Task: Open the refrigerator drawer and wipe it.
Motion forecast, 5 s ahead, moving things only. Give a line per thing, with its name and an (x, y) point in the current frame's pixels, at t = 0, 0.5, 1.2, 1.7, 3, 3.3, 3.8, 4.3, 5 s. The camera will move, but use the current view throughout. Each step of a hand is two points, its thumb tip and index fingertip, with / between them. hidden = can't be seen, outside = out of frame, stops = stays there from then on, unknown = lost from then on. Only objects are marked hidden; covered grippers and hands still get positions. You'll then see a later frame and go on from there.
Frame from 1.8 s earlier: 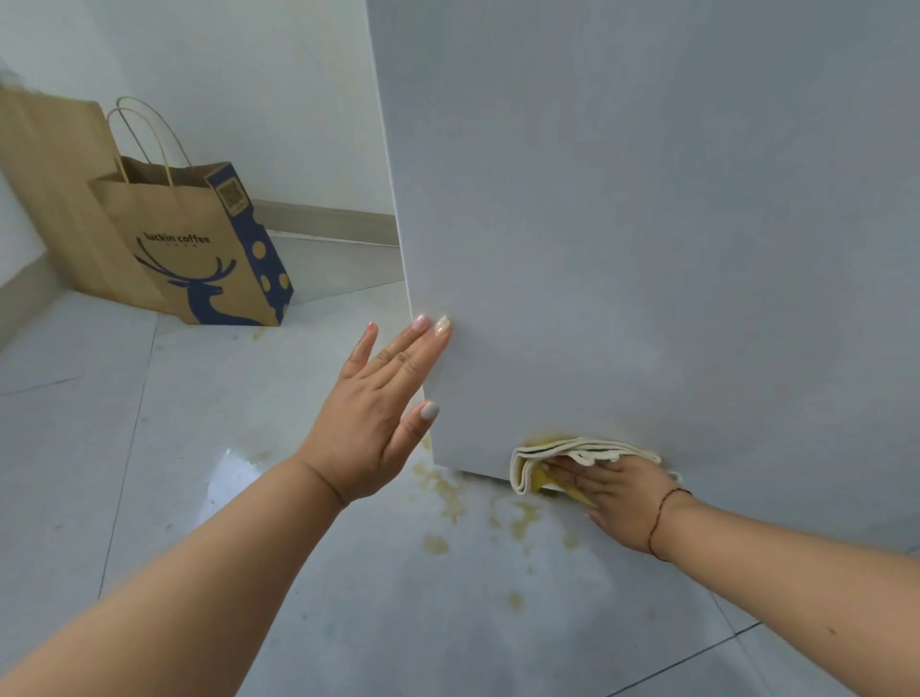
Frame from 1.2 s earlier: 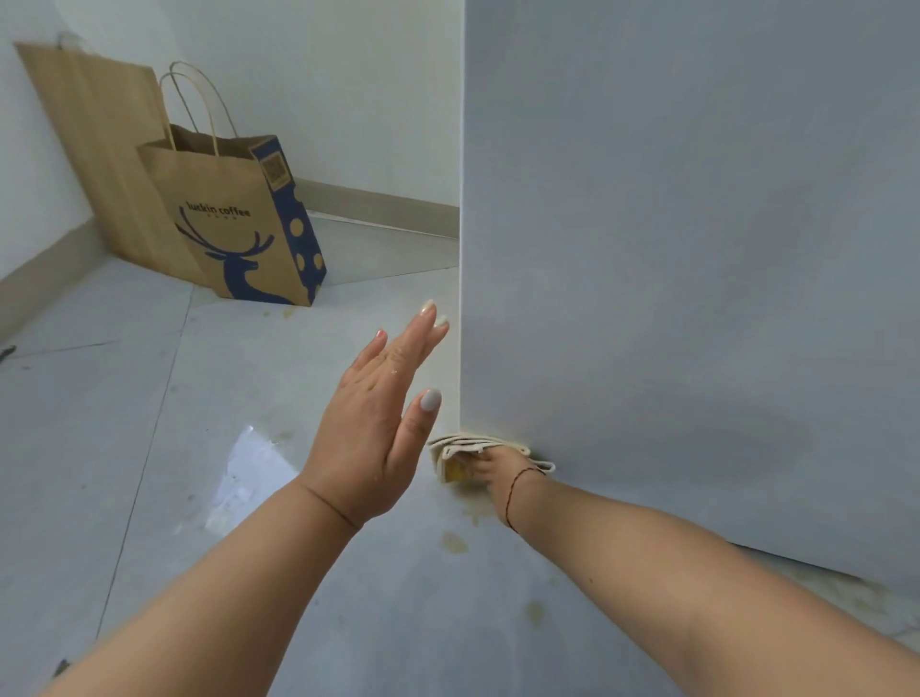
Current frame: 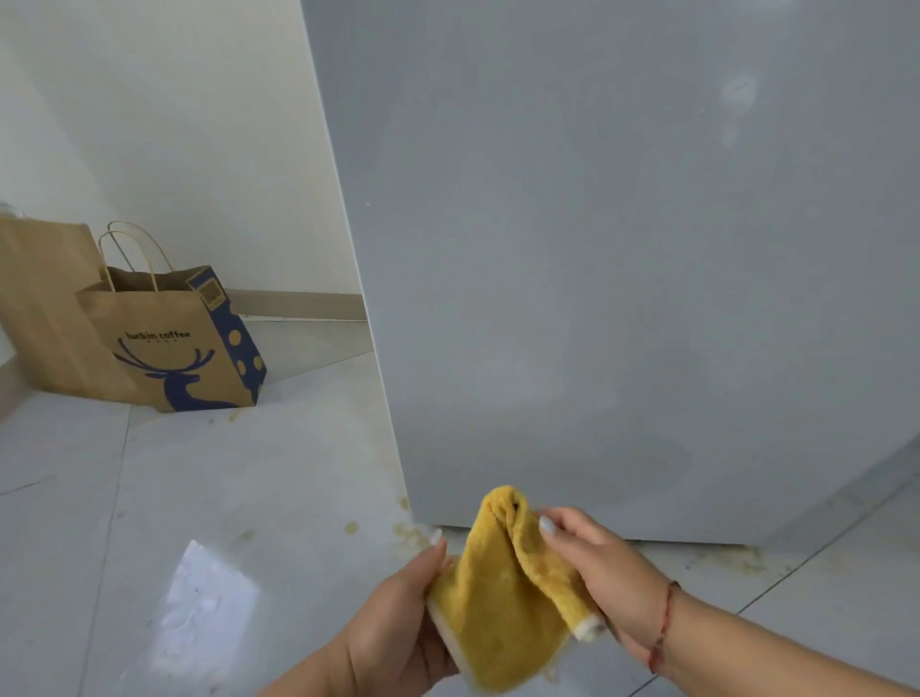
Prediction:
yellow rag with white trim: (509, 586) (544, 400) outside (524, 332) (294, 317) (222, 179) outside outside hidden
left hand: (456, 538)/(515, 570) (441, 346)/(511, 370) (354, 230)/(403, 258) (431, 324)/(460, 367) (164, 225)/(218, 237) (61, 42)/(87, 44) outside unknown
right hand: (526, 533)/(512, 528) (573, 413)/(551, 349) (498, 31)/outside (531, 341)/(489, 321) (309, 295)/(310, 295) (221, 93)/(225, 146) outside outside unknown

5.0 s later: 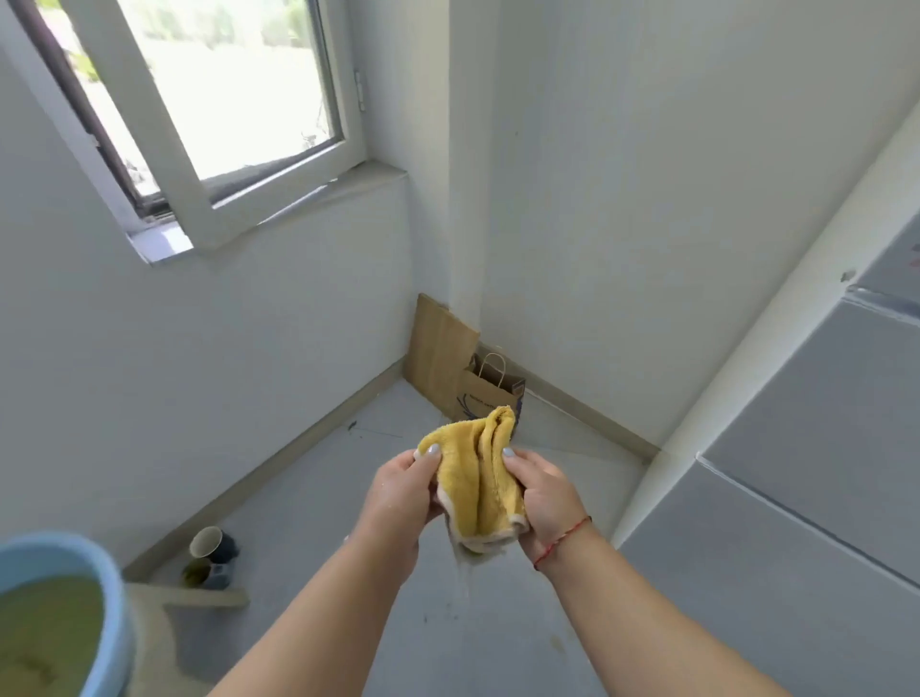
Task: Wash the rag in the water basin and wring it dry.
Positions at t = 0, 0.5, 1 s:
yellow rag with white trim: (474, 479) (203, 573) outside
left hand: (435, 449)/(454, 466) (218, 622)/(224, 567) outside
right hand: (502, 455)/(484, 452) (240, 488)/(195, 541) outside

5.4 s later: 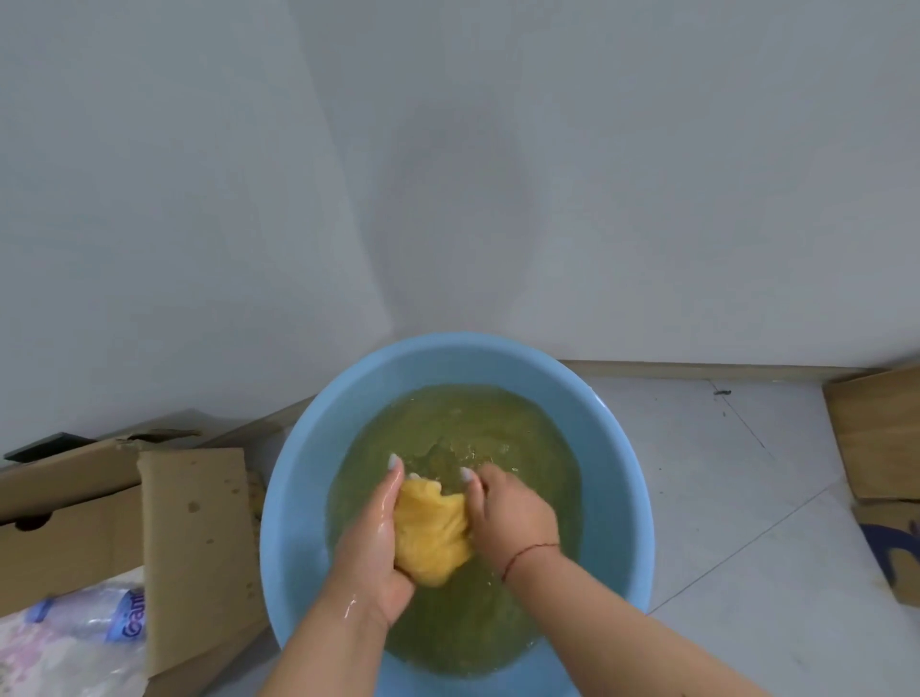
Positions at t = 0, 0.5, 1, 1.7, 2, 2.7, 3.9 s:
yellow rag with white trim: (431, 529) (436, 506) (471, 459) (473, 495) (454, 517) (469, 508) (466, 462)
left hand: (405, 457)/(431, 475) (442, 540)/(424, 480) (469, 480)/(464, 446) (431, 434)/(455, 438) (483, 456)/(469, 426) (447, 418)/(446, 432) (468, 452)/(478, 445)
right hand: (460, 466)/(470, 494) (500, 547)/(488, 511) (509, 469)/(483, 435) unknown

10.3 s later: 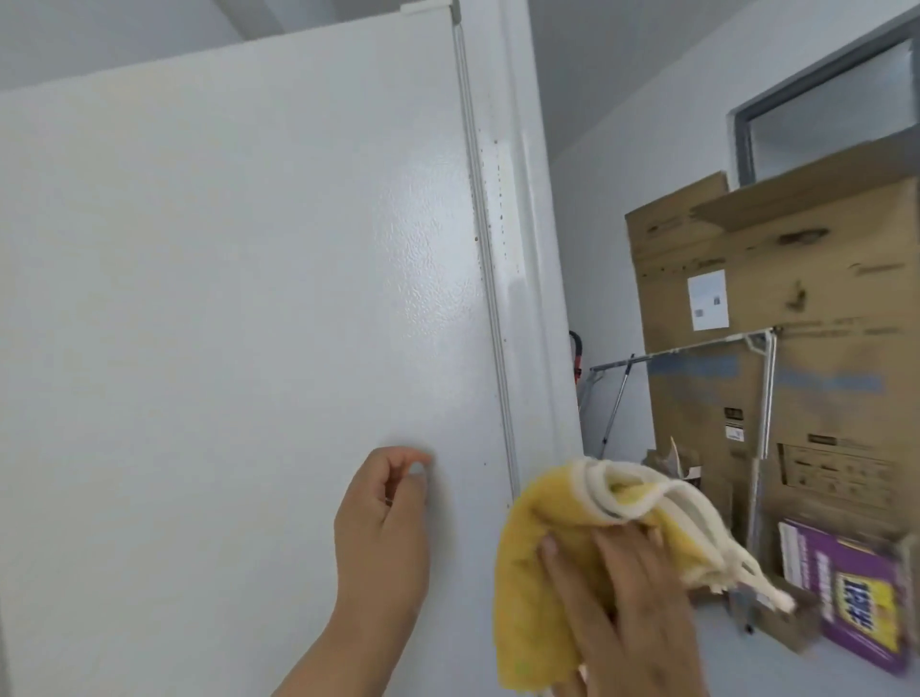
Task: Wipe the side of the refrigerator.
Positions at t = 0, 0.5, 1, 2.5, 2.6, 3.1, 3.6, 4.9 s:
yellow rag with white trim: hidden (515, 446) (496, 252) (490, 149) (505, 231) (539, 516) (544, 551) outside

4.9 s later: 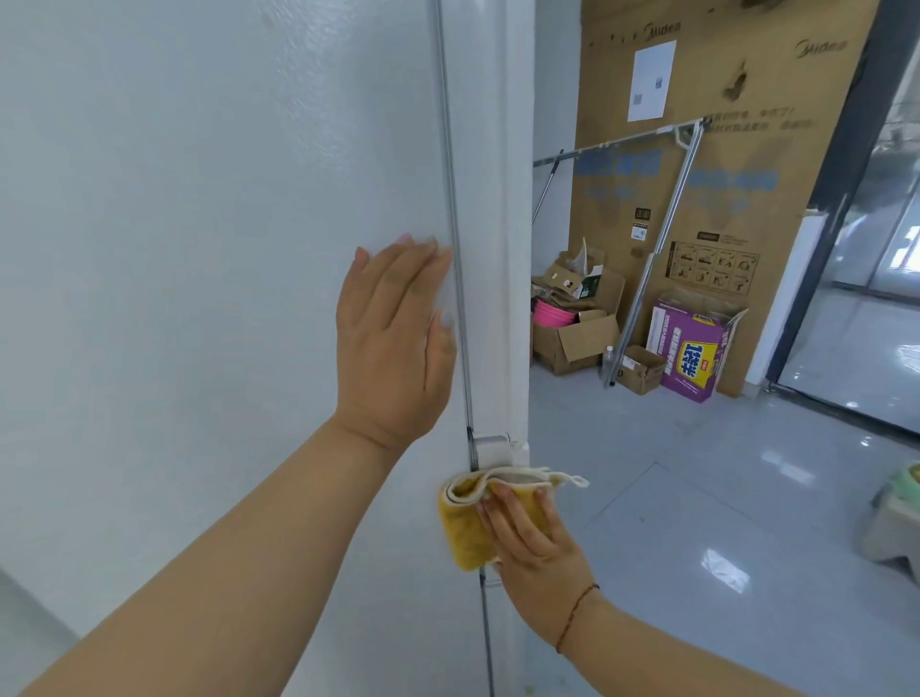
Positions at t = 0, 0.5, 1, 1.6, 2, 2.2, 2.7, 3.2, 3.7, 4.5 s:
yellow rag with white trim: (492, 513) (479, 464) (482, 479) (491, 499) (490, 523) (492, 555) (489, 540) (493, 605) (501, 650) (499, 620)
left hand: (433, 303)/(436, 251) (419, 342)/(423, 293) (430, 393)/(439, 345) (450, 469)/(441, 411) (455, 565)/(440, 496) (462, 602)/(441, 528) (467, 628)/(451, 550) (476, 630)/(470, 583) (483, 674)/(480, 633) (474, 637)/(475, 606)
right hand: (504, 542)/(487, 497) (484, 491)/(482, 434) (479, 512)/(472, 459) (493, 530)/(486, 476) (498, 541)/(493, 498) (507, 565)/(492, 534) (505, 552)/(488, 520) (492, 612)/(495, 577) (499, 659)/(498, 629) (505, 626)/(492, 598)

